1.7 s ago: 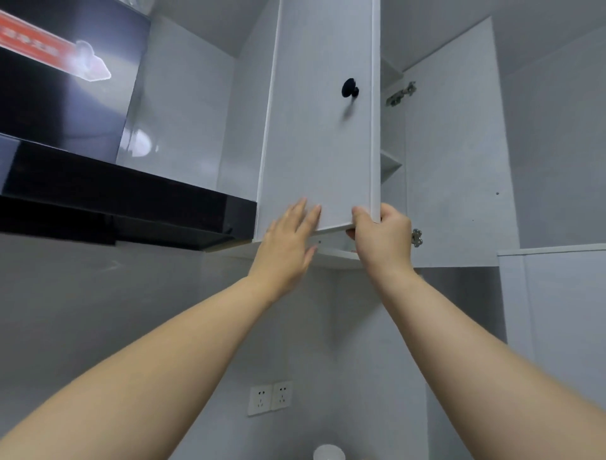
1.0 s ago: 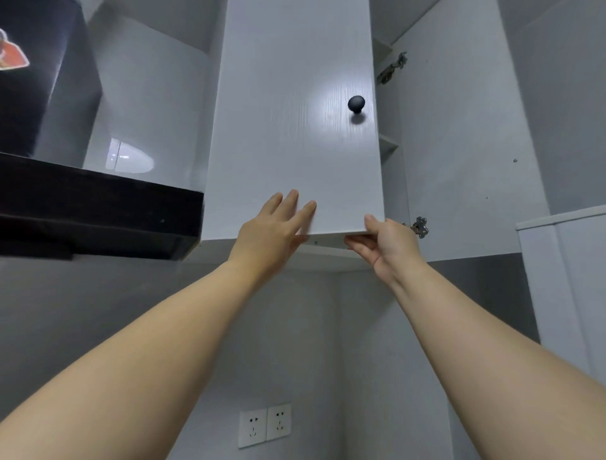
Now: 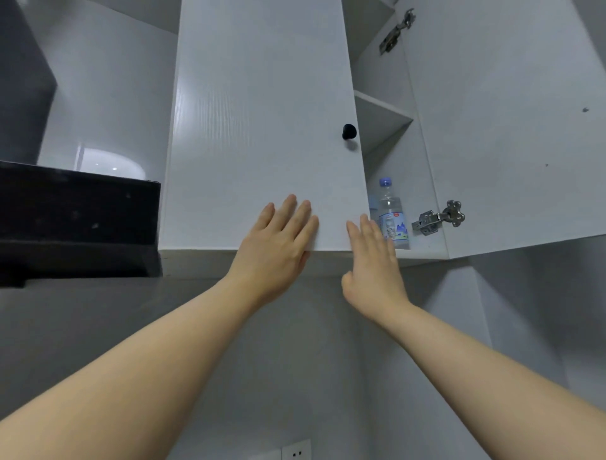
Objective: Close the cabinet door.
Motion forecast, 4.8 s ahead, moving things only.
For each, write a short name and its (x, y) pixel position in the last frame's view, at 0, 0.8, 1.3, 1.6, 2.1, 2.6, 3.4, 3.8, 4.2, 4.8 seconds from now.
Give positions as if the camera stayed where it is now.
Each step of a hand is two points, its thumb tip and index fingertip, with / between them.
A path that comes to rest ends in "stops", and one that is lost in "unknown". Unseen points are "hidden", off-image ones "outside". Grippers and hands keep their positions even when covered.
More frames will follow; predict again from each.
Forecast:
white cabinet door with black knob: (262, 121) (254, 131) (250, 148) stops
white cabinet door with black knob: (507, 114) (507, 114) (507, 114) (507, 114) (507, 114) (507, 114) (434, 111) (414, 117) (401, 123) (392, 134)
left hand: (304, 244)/(303, 215) (297, 254)/(296, 224) (331, 259)/(337, 232) (368, 249)/(375, 223) (381, 251)/(379, 226) (381, 254)/(380, 225) (346, 251)/(357, 213) (333, 249)/(340, 208) (345, 261)/(349, 212) (355, 267)/(365, 224)
right hand: (352, 270)/(352, 218) (347, 276)/(335, 225) (381, 270)/(377, 234) (442, 252)/(455, 241) (482, 238)/(502, 247) (508, 236)/(496, 250) (456, 244)/(456, 252) (419, 260)/(436, 226) (389, 273)/(393, 220) (375, 276)/(369, 230)

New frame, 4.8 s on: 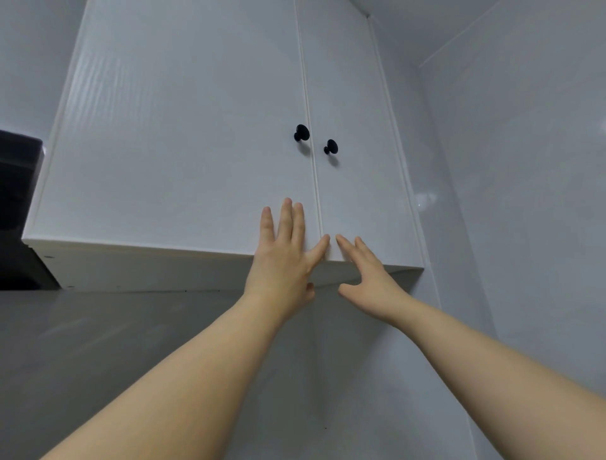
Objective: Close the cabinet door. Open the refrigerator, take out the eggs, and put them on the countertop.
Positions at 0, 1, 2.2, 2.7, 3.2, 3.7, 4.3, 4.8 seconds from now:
white cabinet door with black knob: (356, 138) (385, 234) stops
left hand: (319, 275)/(332, 223) (348, 346)/(343, 293) unknown
right hand: (341, 285)/(335, 232) (399, 350)/(396, 301) unknown

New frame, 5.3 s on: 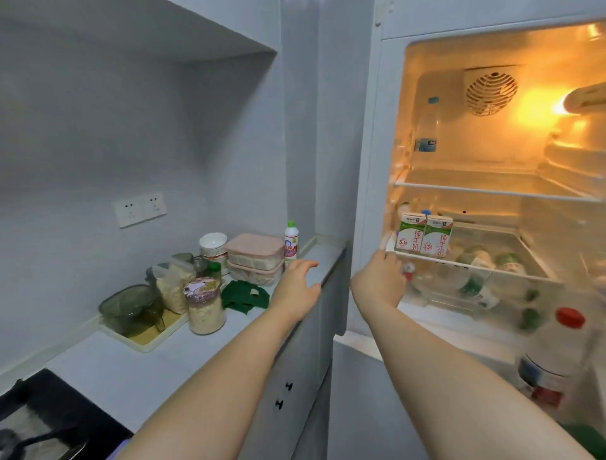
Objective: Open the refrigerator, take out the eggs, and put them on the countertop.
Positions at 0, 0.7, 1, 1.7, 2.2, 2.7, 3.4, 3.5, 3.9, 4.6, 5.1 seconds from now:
clear plastic bag: (597, 273) (597, 273) (597, 273) (597, 273) (604, 268) (599, 269) (599, 266) (600, 264) (599, 261) (604, 263) (596, 256)
left hand: (315, 284)/(317, 262) (430, 241)/(441, 235) (497, 237)/(513, 229) outside outside outside outside outside outside outside outside
right hand: (369, 270)/(377, 258) (465, 244)/(477, 234) (532, 238)/(538, 233) outside outside outside outside outside outside outside outside

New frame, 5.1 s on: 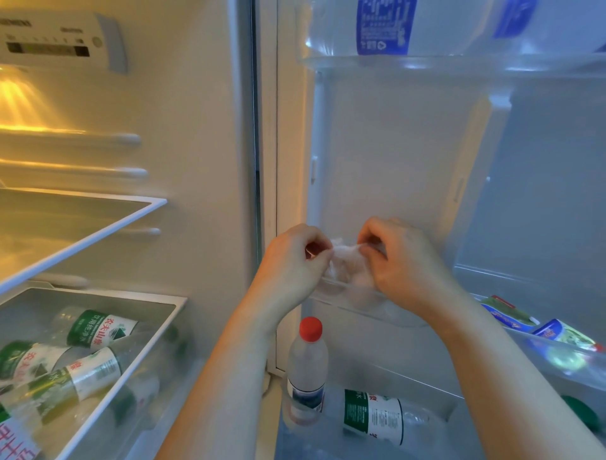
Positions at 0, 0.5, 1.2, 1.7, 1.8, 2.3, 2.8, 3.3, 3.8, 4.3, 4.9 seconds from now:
clear plastic bag: (348, 268) (348, 266) (345, 262) (339, 257) (338, 256) (342, 254) (355, 255) (347, 260) (342, 265) (352, 271) (353, 276)
left hand: (330, 249)/(335, 253) (331, 246)/(331, 254) (331, 230)/(325, 244) (310, 220)/(316, 236) (306, 217)/(309, 237) (288, 202)/(279, 174) (338, 245)/(347, 237) (319, 253)/(333, 256) (302, 252)/(321, 251) (296, 222)/(326, 227) (332, 262)/(329, 255)
right hand: (360, 245)/(356, 248) (367, 247)/(357, 244) (356, 242)/(370, 245) (360, 254)/(379, 250) (348, 256)/(381, 249) (362, 237)/(378, 183) (361, 271)/(361, 247) (357, 257)/(392, 257) (373, 246)/(357, 253) (424, 230)/(370, 234) (369, 263)/(366, 267)

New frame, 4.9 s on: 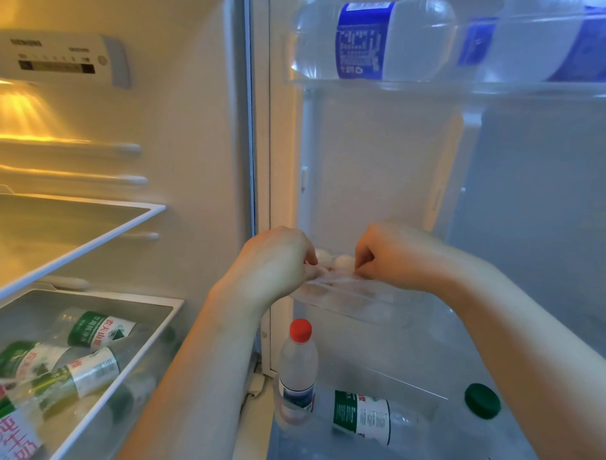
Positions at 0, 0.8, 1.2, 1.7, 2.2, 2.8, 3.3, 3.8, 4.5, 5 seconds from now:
light brown egg: (312, 278) (312, 278) (314, 276) (320, 274) (310, 240) (224, 207) (173, 306) hidden hidden hidden
white egg: (352, 289) (354, 288) (357, 283) (352, 274) (351, 247) (278, 212) (228, 279) outside hidden hidden
left hand: (319, 266)/(317, 260) (326, 274)/(317, 269) (322, 274)/(316, 272) (330, 273)/(329, 264) (319, 240)/(320, 233) (231, 206)/(225, 196) (158, 297)/(145, 279) outside unknown
right hand: (354, 268)/(352, 271) (340, 268)/(359, 278) (339, 280)/(367, 288) (344, 279)/(362, 276) (335, 263)/(338, 228) (257, 226)/(274, 197) (203, 305)/(217, 261) outside unknown

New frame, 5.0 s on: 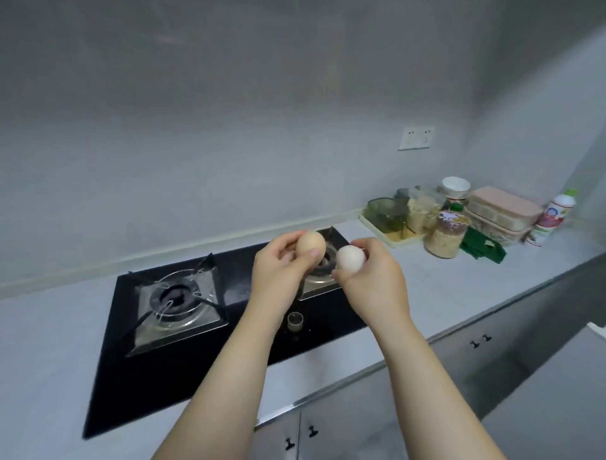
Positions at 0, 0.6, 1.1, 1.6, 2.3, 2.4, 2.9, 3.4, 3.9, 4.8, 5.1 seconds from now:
light brown egg: (311, 247) outside outside outside outside outside outside outside outside outside outside
white egg: (350, 259) outside outside outside outside outside outside outside outside outside outside
left hand: (317, 253)/(312, 234) outside outside outside outside outside outside outside outside outside outside
right hand: (332, 265)/(348, 243) outside outside outside outside outside outside outside outside outside outside

